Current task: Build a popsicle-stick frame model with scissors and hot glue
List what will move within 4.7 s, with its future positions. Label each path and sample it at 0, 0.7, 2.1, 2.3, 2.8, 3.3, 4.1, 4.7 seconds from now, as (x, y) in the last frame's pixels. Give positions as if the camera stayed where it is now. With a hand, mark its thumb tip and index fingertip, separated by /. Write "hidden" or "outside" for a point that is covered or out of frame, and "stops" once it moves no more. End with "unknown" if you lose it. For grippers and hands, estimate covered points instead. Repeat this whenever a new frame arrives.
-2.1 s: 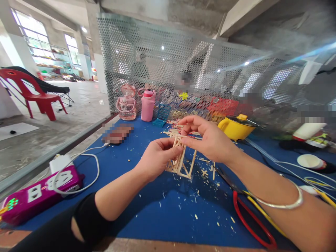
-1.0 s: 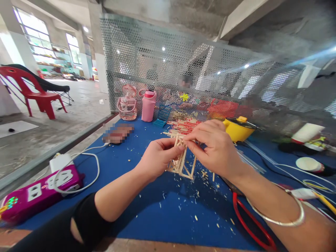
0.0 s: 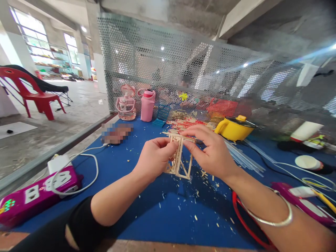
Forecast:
wooden stick frame model: (179, 157) (180, 156) (185, 157) (183, 158) (181, 158) (182, 160) (184, 166) (184, 164)
left hand: (181, 140)/(180, 149) (171, 141)/(183, 143) (183, 157)/(189, 145) (183, 157)/(190, 146) (181, 157)/(188, 149) (185, 147)/(183, 155) (191, 154)/(187, 160) (186, 155)/(189, 153)
right hand: (186, 140)/(181, 135) (189, 142)/(177, 139) (189, 141)/(184, 142) (188, 140)/(185, 144) (186, 139)/(182, 143) (188, 143)/(181, 144) (188, 149)/(185, 150) (189, 146)/(187, 148)

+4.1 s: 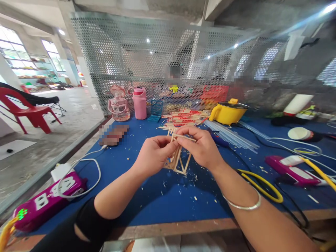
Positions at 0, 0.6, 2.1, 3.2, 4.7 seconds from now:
wooden stick frame model: (177, 154) (177, 152) (174, 149) (171, 151) (175, 145)
left hand: (182, 142)/(180, 148) (177, 144)/(181, 142) (175, 136)/(177, 139) (171, 144)/(178, 138) outside/(219, 249)
right hand: (179, 138)/(177, 139) (179, 136)/(179, 137) (181, 135)/(175, 131) (178, 139)/(172, 132) (222, 246)/outside

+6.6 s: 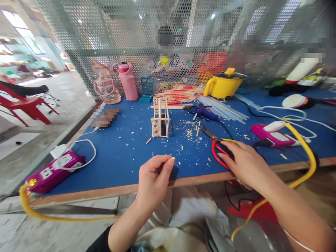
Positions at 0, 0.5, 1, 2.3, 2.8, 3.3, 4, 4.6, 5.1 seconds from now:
scissors with red and yellow handles: (219, 143) (202, 177) (197, 176) (199, 179) (202, 177) (196, 181) stops
small wooden stick piece: (173, 159) (176, 160) hidden (178, 169) (178, 162) (178, 165) hidden hidden (179, 169)
left hand: (172, 160)/(174, 161) (178, 160)/(181, 164) (177, 165)/(180, 166) (179, 168)/(184, 173) (177, 166)/(178, 165) (172, 168)/(177, 169) (172, 172)/(178, 170) (173, 175)/(180, 173) (178, 171)/(180, 171)
right hand: (221, 150)/(221, 142) (207, 187)/(192, 165) (186, 192)/(189, 166) (189, 193)/(188, 172) (187, 199)/(192, 167) (181, 210)/(188, 167) (181, 208)/(187, 168) (181, 211)/(187, 172) (179, 213)/(188, 171)

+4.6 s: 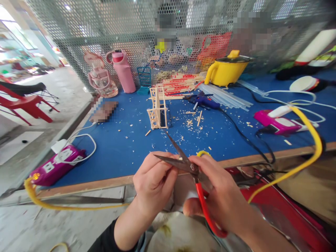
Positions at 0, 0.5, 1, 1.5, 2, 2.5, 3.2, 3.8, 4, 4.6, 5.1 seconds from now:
scissors with red and yellow handles: (196, 173) (196, 172) (195, 173) (205, 169) (195, 172) (195, 172) (194, 174) (202, 168) (217, 162) (221, 129) (211, 130)
small wooden stick piece: hidden (179, 158) (176, 155) (174, 152) (176, 156) (179, 160) (176, 157) (174, 155) (173, 154) (171, 153) (166, 139)
left hand: (173, 165)/(180, 162) (178, 161)/(180, 160) (176, 164)/(179, 162) (174, 156)/(175, 155) (175, 160)/(178, 160) (176, 162)/(178, 161) (170, 163)/(178, 165) (172, 156)/(175, 157) (170, 158)/(173, 158) (172, 150)/(174, 158) (167, 140)/(169, 147)
right hand: (182, 199)/(188, 162) (180, 201)/(188, 160) (178, 203)/(186, 162) (193, 191)/(193, 163) (179, 199)/(186, 159) (178, 205)/(186, 158) (179, 199)/(185, 168) (184, 186)/(194, 155) (207, 173)/(213, 149) (212, 132)/(208, 122) (171, 135)/(169, 144)

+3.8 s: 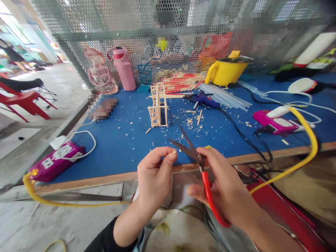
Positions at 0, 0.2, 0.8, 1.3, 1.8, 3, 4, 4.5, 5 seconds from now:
scissors with red and yellow handles: (203, 165) (217, 159) (222, 127) (206, 123) (187, 119) stops
small wooden stick piece: (175, 152) (174, 151) (172, 150) (167, 136) (161, 113) (154, 109) hidden hidden hidden
left hand: (173, 152)/(176, 153) (171, 154)/(174, 154) (173, 147)/(175, 155) (168, 137)/(170, 144) (156, 118)/(147, 101) (157, 110)/(160, 113) (159, 111)/(161, 111) (159, 111)/(162, 112) (157, 105)/(160, 106)
right hand: (184, 182)/(195, 152) (207, 170)/(214, 147) (212, 129)/(209, 120) (172, 131)/(170, 141) (162, 110)/(164, 113) (158, 107)/(158, 109) (162, 109)/(156, 106) (158, 107)/(158, 106) (162, 99)/(152, 92)

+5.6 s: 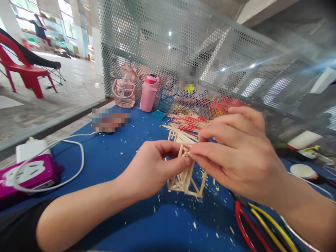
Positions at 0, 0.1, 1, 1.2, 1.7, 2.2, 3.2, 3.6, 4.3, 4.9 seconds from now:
wooden stick frame model: (187, 168) (187, 167) (186, 167) (186, 167) (186, 166) (184, 164) (179, 165) stops
left hand: (195, 161)/(195, 156) (195, 161)/(196, 156) (191, 152)/(189, 161) (191, 152)/(189, 162) (176, 149)/(194, 152) (193, 153)/(196, 154) (187, 147)/(186, 154) (180, 145)/(188, 147) (190, 150)/(191, 150) (187, 147)/(190, 149)
right hand: (197, 152)/(196, 155) (196, 149)/(195, 154) (207, 146)/(199, 140) (198, 146)/(194, 136) (192, 146)/(191, 145) (191, 142)/(190, 141) (192, 147)/(183, 145) (192, 146)/(184, 143) (191, 144)/(186, 145) (191, 143)/(188, 149)

